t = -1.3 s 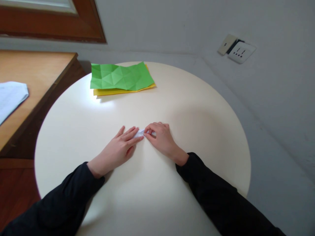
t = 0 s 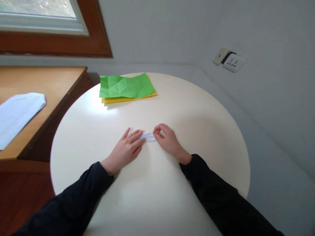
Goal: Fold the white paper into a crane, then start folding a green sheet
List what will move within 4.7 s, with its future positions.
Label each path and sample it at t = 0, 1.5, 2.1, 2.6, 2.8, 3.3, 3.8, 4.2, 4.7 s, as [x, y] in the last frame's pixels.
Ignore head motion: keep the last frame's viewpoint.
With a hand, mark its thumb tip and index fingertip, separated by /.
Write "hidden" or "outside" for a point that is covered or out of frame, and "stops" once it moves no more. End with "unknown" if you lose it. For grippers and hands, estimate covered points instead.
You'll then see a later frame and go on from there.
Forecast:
white origami paper crane: [148, 137] [145, 116] [145, 117] [147, 118] [146, 118] [145, 117] [146, 116] [146, 118] [146, 119]
left hand: [140, 144]/[145, 141] [146, 115]/[145, 116] [146, 116]/[145, 119] [147, 117]/[147, 119] [148, 118]/[147, 121] [146, 120]/[144, 123] [147, 118]/[145, 120] [146, 117]/[144, 119] [146, 117]/[142, 120]
right hand: [155, 134]/[154, 134] [149, 117]/[147, 119] [146, 119]/[147, 120] [147, 119]/[147, 121] [147, 119]/[146, 121] [147, 120]/[146, 122] [144, 120]/[146, 121] [149, 119]/[148, 120] [148, 118]/[148, 120]

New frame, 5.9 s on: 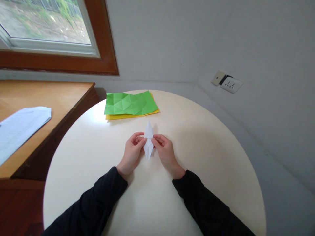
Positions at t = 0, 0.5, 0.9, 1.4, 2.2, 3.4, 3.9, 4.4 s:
left hand: [149, 138]/[145, 135] [150, 140]/[149, 138] [150, 140]/[148, 143] [150, 139]/[150, 138] [148, 140]/[150, 141] [151, 140]/[143, 142] [151, 140]/[147, 133] [150, 143]/[151, 140]

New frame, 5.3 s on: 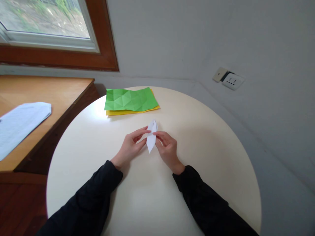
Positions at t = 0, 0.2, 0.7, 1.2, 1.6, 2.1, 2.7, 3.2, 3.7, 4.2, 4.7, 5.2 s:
white origami paper crane: [152, 136] [153, 136] [150, 131] stops
left hand: [150, 138]/[151, 132] [150, 138]/[151, 133] [150, 137]/[150, 136] [150, 136]/[150, 139] [151, 135]/[149, 139] [151, 135]/[147, 140] [151, 135]/[145, 132] [149, 134]/[147, 136] [149, 135]/[145, 138] [151, 135]/[153, 134] [152, 139]/[151, 134] [151, 137]/[149, 134]
right hand: [155, 138]/[153, 135] [155, 138]/[153, 135] [152, 139]/[150, 136] [152, 135]/[152, 137] [151, 135]/[153, 138] [150, 135]/[155, 139] [151, 134]/[156, 139] [150, 136]/[155, 140] [150, 134]/[151, 136] [153, 133]/[153, 136] stops

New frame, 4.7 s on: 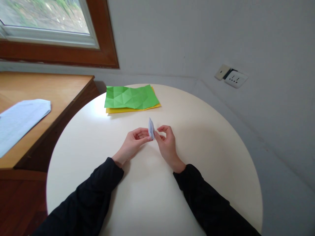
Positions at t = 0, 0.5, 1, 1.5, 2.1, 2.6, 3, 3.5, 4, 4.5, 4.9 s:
white origami paper crane: [151, 129] [150, 130] [147, 129] [147, 129] [149, 128] [148, 128] [147, 128] [145, 130] stops
right hand: [154, 132]/[158, 131] [153, 133]/[152, 134] [151, 135]/[149, 134] [153, 133]/[151, 133] [153, 133]/[151, 132] [153, 133]/[151, 132] [153, 133]/[151, 132] [149, 138]/[149, 136] [149, 138]/[148, 136] [150, 137]/[148, 137] [150, 135]/[149, 138]

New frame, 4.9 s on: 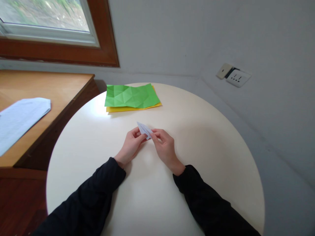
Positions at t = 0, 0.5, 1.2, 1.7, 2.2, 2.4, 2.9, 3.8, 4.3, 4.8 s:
white origami paper crane: [145, 130] [145, 130] [146, 130] [147, 133] [147, 138] [147, 138] [146, 139] [147, 133] stops
left hand: [151, 134]/[151, 131] [150, 133]/[150, 132] [151, 132]/[150, 134] [150, 131]/[152, 130] [152, 135]/[154, 137] [152, 135]/[154, 139] [152, 133]/[154, 133] [147, 129]/[147, 128] stops
right hand: [152, 134]/[150, 137] [150, 134]/[150, 135] [150, 136]/[153, 132] [157, 132]/[156, 128] [153, 134]/[151, 129] [153, 134]/[151, 130] [152, 135]/[153, 136] [149, 134]/[150, 133] stops

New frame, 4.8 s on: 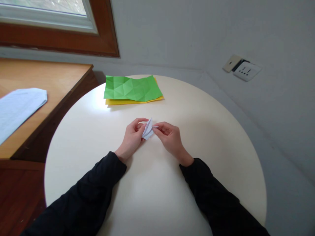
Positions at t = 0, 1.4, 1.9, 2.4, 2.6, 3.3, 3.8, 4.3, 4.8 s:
left hand: [149, 124]/[150, 122] [153, 129]/[155, 124] [152, 126]/[153, 123] [156, 131]/[154, 122] [157, 132]/[155, 123] [158, 133]/[155, 124] [154, 129]/[150, 127] [152, 126]/[148, 127] [152, 129]/[151, 130]
right hand: [152, 129]/[152, 129] [156, 125]/[157, 126] [158, 124]/[159, 126] [158, 124]/[160, 124] [157, 125]/[160, 124] [158, 125]/[160, 126] [159, 123]/[162, 124] [156, 124]/[158, 131] [156, 128]/[155, 131]

